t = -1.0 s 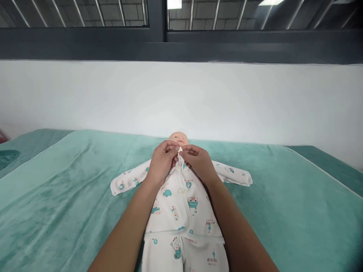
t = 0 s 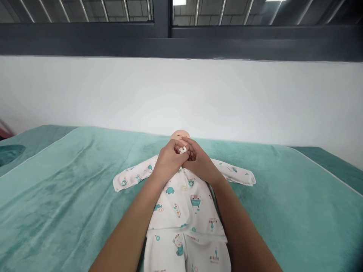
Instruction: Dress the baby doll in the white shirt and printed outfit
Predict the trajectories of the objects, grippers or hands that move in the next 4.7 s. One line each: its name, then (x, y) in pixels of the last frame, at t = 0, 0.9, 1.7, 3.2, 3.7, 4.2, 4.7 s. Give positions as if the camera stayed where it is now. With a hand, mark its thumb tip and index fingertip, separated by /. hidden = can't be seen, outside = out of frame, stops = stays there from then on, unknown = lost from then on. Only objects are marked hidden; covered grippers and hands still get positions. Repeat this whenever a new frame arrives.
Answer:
left hand: (187, 153)/(185, 148) (181, 153)/(186, 146) (179, 154)/(184, 151) (183, 153)/(180, 143) (181, 155)/(186, 153) (182, 153)/(185, 154) (182, 148)/(181, 156)
right hand: (182, 162)/(180, 139) (187, 153)/(186, 147) (185, 148)/(185, 151) (185, 154)/(185, 150) (184, 154)/(185, 150) (184, 153)/(185, 152) (185, 154)/(183, 155)

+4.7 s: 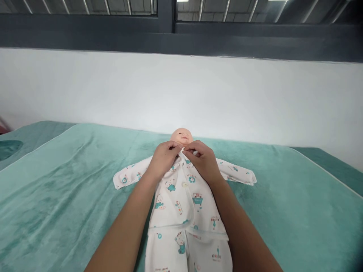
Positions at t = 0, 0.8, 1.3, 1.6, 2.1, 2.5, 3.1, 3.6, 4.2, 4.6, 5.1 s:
left hand: (184, 146)/(183, 154) (184, 150)/(177, 135) (184, 152)/(178, 133) (184, 150)/(179, 135) (184, 147)/(186, 145) (187, 149)/(189, 146) (182, 154)/(183, 158) (180, 169)/(178, 173) (184, 167)/(183, 170) (187, 171)/(186, 173) (186, 162)/(186, 166)
right hand: (187, 152)/(185, 153) (188, 151)/(185, 150) (188, 150)/(181, 146) (188, 150)/(182, 146) (188, 150)/(186, 147) (191, 148)/(186, 146) (188, 155)/(192, 162) (182, 174)/(187, 176) (190, 164)/(194, 171) (191, 162)/(193, 171) (189, 163)/(190, 171)

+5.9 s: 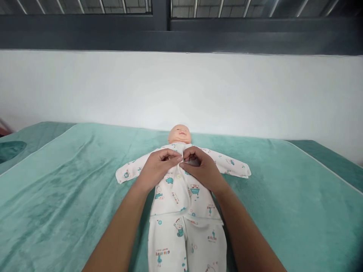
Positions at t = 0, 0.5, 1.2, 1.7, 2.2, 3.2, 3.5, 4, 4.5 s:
left hand: (182, 157)/(181, 159) (179, 162)/(182, 159) (182, 155)/(182, 156) (177, 183)/(175, 182) (176, 181)/(173, 184) (186, 176)/(185, 176) (187, 174)/(184, 174) (186, 182)/(182, 178) (182, 179)/(183, 177)
right hand: (183, 164)/(185, 160) (183, 164)/(186, 159) (183, 162)/(185, 160) (178, 187)/(191, 183) (188, 185)/(200, 192) (188, 175)/(194, 188) (186, 181)/(190, 182) (183, 181)/(190, 181) (186, 174)/(189, 174)

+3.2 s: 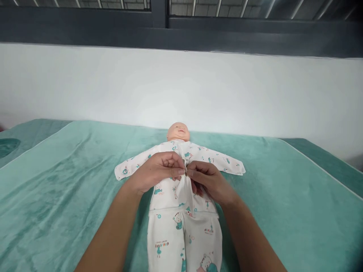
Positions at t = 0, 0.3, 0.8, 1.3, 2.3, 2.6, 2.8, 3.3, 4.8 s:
left hand: (184, 171)/(183, 171) (185, 169)/(182, 169) (184, 176)/(181, 173) (181, 174)/(182, 172) (176, 178)/(180, 172) (174, 177)/(179, 172) (173, 179)/(178, 173) (178, 175)/(179, 170) (176, 172)/(178, 171)
right hand: (187, 170)/(192, 182) (185, 175)/(188, 177) (181, 176)/(188, 176) (184, 169)/(187, 169) (184, 173)/(186, 171) stops

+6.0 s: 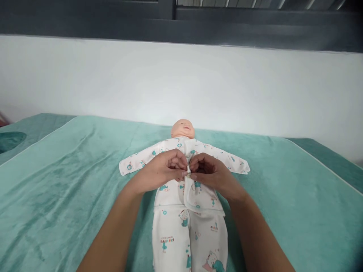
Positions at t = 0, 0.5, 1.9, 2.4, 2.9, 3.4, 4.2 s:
left hand: (188, 173)/(186, 169) (189, 171)/(187, 169) (183, 173)/(183, 175) (156, 214)/(162, 206) (149, 225)/(154, 224) (134, 171)/(125, 158) (119, 163)/(122, 155)
right hand: (191, 175)/(192, 169) (190, 173)/(192, 168) (195, 180)/(203, 189) (218, 217)/(215, 212) (222, 231)/(222, 233) (216, 229)/(207, 217) (242, 163)/(244, 163)

